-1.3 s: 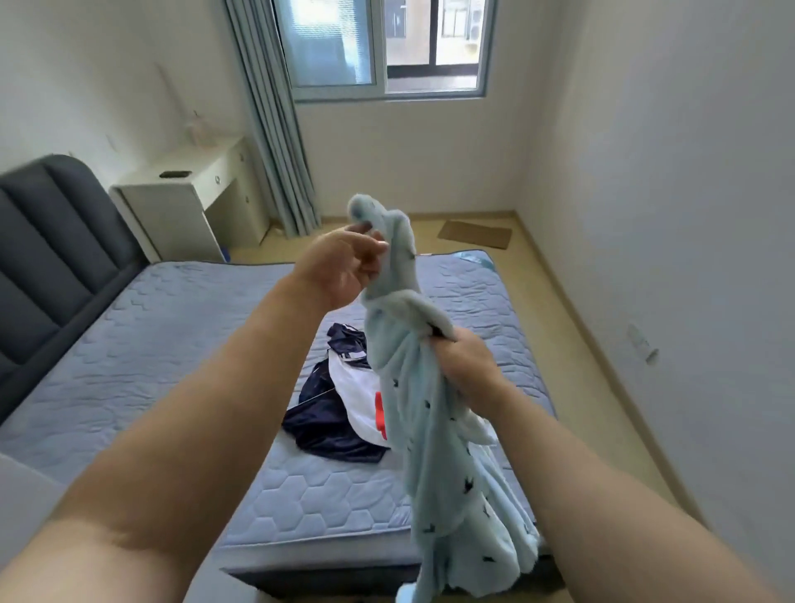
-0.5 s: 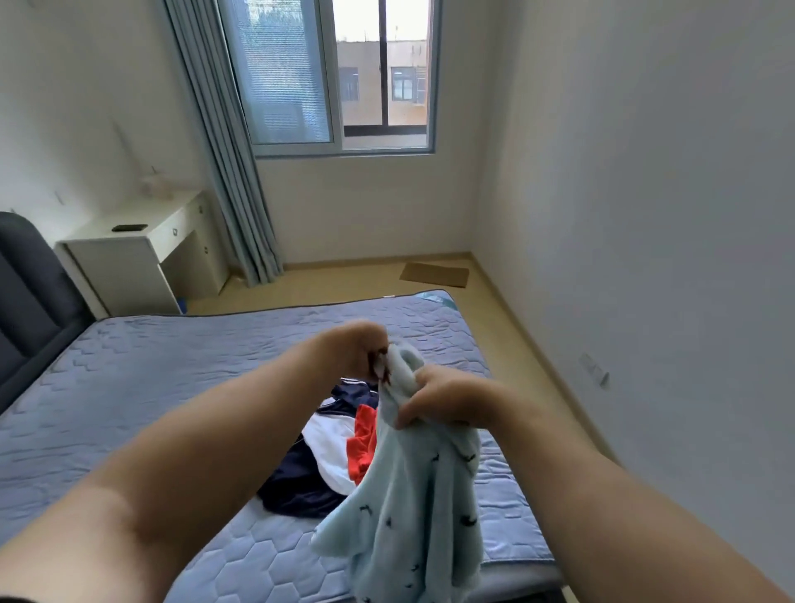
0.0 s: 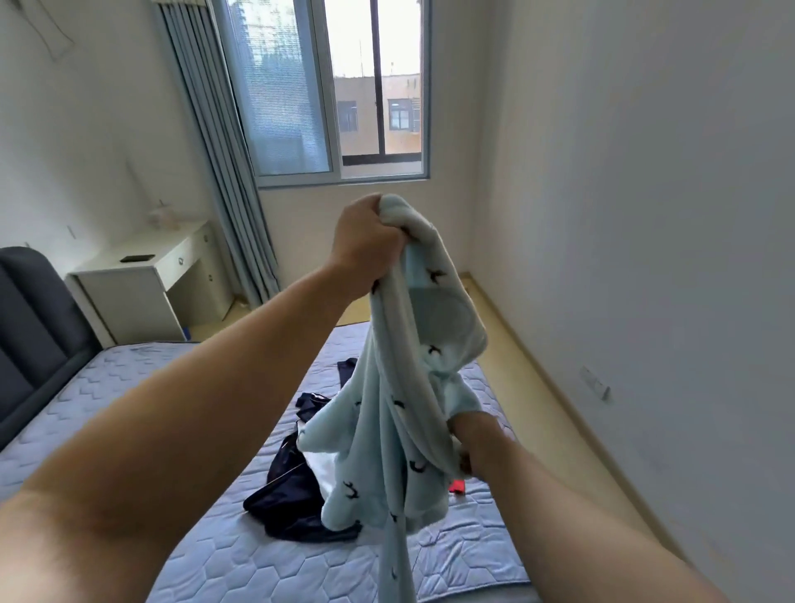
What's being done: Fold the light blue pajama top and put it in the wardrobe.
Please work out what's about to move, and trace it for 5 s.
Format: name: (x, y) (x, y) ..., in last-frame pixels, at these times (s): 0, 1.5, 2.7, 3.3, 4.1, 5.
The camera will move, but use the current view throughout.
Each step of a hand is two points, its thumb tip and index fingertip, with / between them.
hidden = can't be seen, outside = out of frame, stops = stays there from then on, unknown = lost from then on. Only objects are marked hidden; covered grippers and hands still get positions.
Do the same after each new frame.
light blue pajama top: (397, 398) (397, 433) (413, 421) (411, 274) (407, 463) (413, 501)
left hand: (403, 239)/(412, 225) (266, 327)/(272, 325) (327, 315)/(336, 317) (307, 247)/(321, 238) (305, 549)/(316, 550) (382, 541)/(366, 537)
right hand: (451, 429)/(459, 428) (539, 338)/(543, 341) (489, 320)/(494, 323) (530, 235)/(525, 240) (491, 570)/(496, 569) (439, 550)/(456, 542)

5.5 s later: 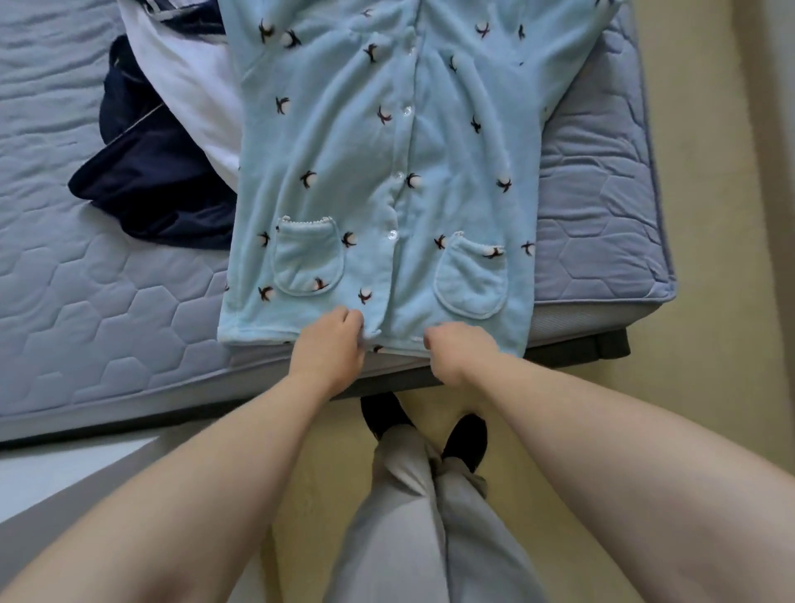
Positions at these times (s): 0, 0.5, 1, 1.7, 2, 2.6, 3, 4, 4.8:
light blue pajama top: (397, 168) (407, 107) (433, 78) (456, 57) (444, 77) (496, 29) (486, 54) (421, 123) (412, 124)
left hand: (359, 340)/(355, 329) (457, 228)/(456, 216) (573, 74)/(551, 67) (610, 59)/(617, 55) (546, 85)/(552, 81) (669, 66)/(610, 72) (646, 114)/(651, 118) (484, 194)/(476, 202) (447, 277)/(432, 274)
right hand: (441, 354)/(432, 351) (579, 182)/(584, 164) (606, 11)/(588, 9) outside (580, 12)/(531, 21) outside outside/(612, 17) (519, 106)/(526, 95) (463, 129)/(474, 110)

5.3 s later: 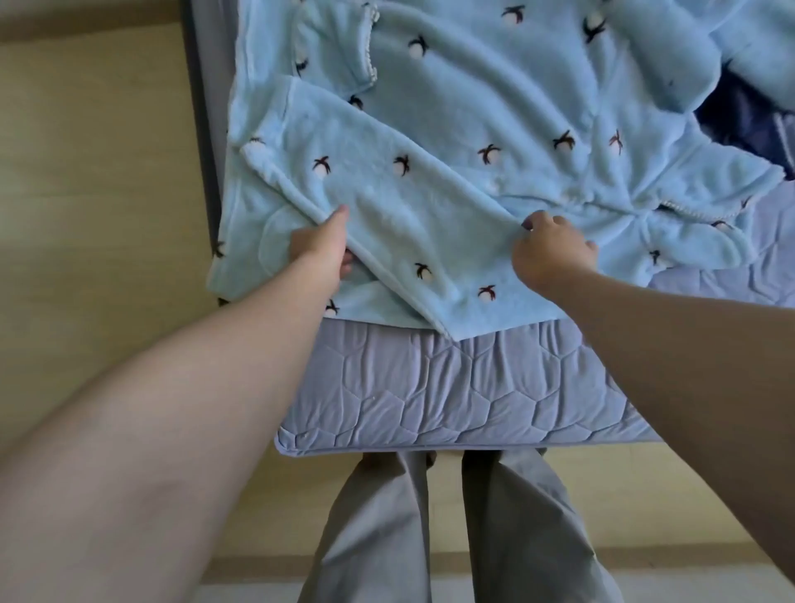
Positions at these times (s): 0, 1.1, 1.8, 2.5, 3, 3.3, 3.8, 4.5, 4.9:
light blue pajama top: (466, 168) (478, 187) (482, 182) (550, 186) (573, 166) (520, 188) (505, 182) (478, 173) (462, 167)
left hand: (349, 208)/(347, 230) (463, 319)/(468, 330) (470, 352)/(465, 364) (610, 92)/(623, 62) (604, 27)/(609, 74) (469, 125)/(482, 132) (379, 114)/(413, 118) (287, 259)/(285, 230) (328, 198)/(311, 181)
right hand: (531, 243)/(529, 227) (622, 299)/(621, 299) (613, 322)/(621, 329) (719, 2)/(700, 33) outside (575, 240)/(545, 199) (487, 256)/(455, 243) (437, 198)/(424, 157) (469, 203)/(472, 173)

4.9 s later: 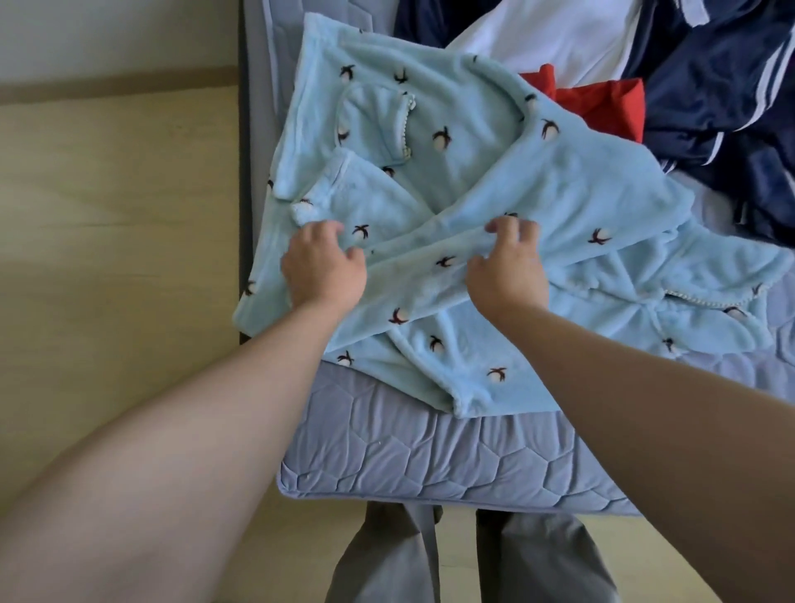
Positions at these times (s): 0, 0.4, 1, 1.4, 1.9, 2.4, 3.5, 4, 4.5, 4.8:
light blue pajama top: (478, 224) (492, 232) (510, 236) (516, 231) (499, 225) (473, 238) (521, 248) (510, 247) (601, 270) (584, 267)
left hand: (350, 246)/(337, 229) (472, 207)/(446, 212) (569, 101)/(543, 129) (541, 88)/(513, 99) (332, 261)/(325, 271) (318, 243)/(304, 245) (665, 404)/(637, 373) (643, 392)/(641, 385) (785, 469)/(783, 463) (698, 436)/(683, 462)
right hand: (484, 258)/(488, 230) (572, 234)/(577, 246) (651, 191)/(643, 204) (654, 186)/(640, 196) (440, 299)/(442, 312) (345, 322)/(349, 322) (755, 246)/(768, 244) (666, 187)/(676, 180) outside (763, 182)/(778, 177)

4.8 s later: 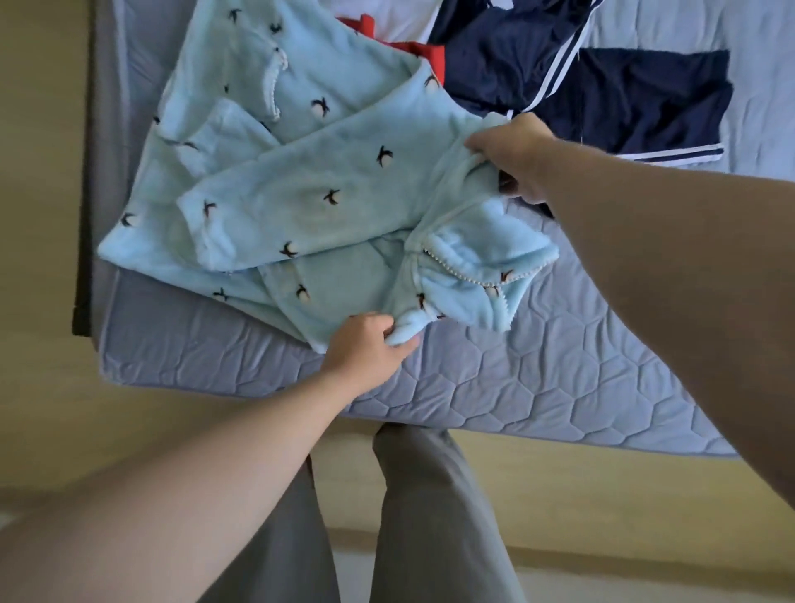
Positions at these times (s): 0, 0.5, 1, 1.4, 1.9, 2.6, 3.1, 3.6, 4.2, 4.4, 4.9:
light blue pajama top: (323, 187) (230, 183) (234, 163) (230, 156) (256, 168) (449, 349) (394, 343) (389, 317) (396, 312) (402, 312) (402, 318)
left hand: (409, 339)/(381, 351) (205, 253)/(202, 278) (179, 229)/(174, 245) (272, 291)/(260, 283) (298, 313)/(300, 298) (417, 517)/(416, 506) (273, 439)/(294, 431) (343, 284)/(337, 281) (350, 292)/(357, 297) (363, 295)/(361, 296) (372, 343)/(379, 310)
right hand: (469, 140)/(488, 139) (232, 57)/(258, 49) (244, 111)/(239, 74) (319, 90)/(345, 78) (345, 91)/(369, 97) (570, 325)/(585, 321) (473, 221)/(497, 229) (443, 288)/(473, 277) (435, 288)/(460, 305) (437, 302)/(443, 306) (427, 305)/(424, 327)

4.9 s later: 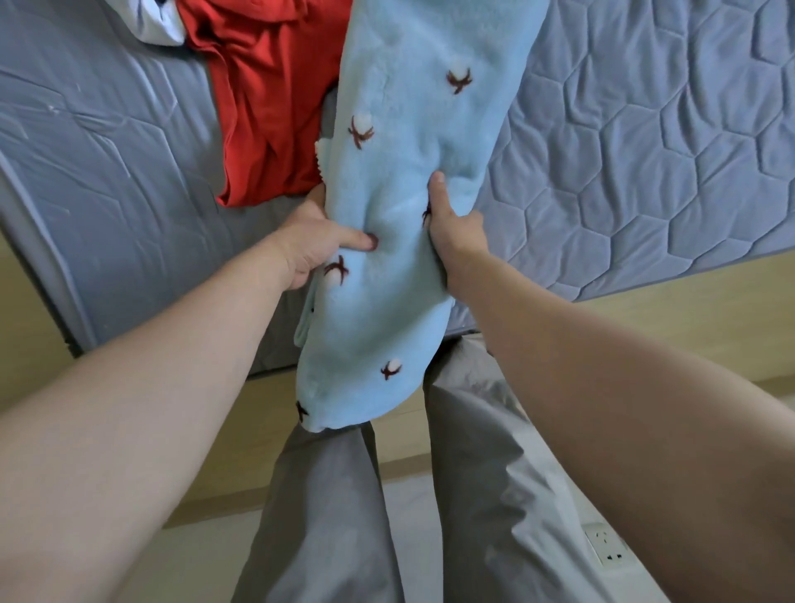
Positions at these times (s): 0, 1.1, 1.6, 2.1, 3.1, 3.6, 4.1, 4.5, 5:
light blue pajama top: (404, 205) (354, 203) (278, 211) (183, 220) (252, 234) outside hidden hidden hidden
left hand: (377, 252)/(371, 208) (371, 198)/(351, 150) unknown
right hand: (427, 171)/(439, 209) (461, 210)/(471, 190) unknown

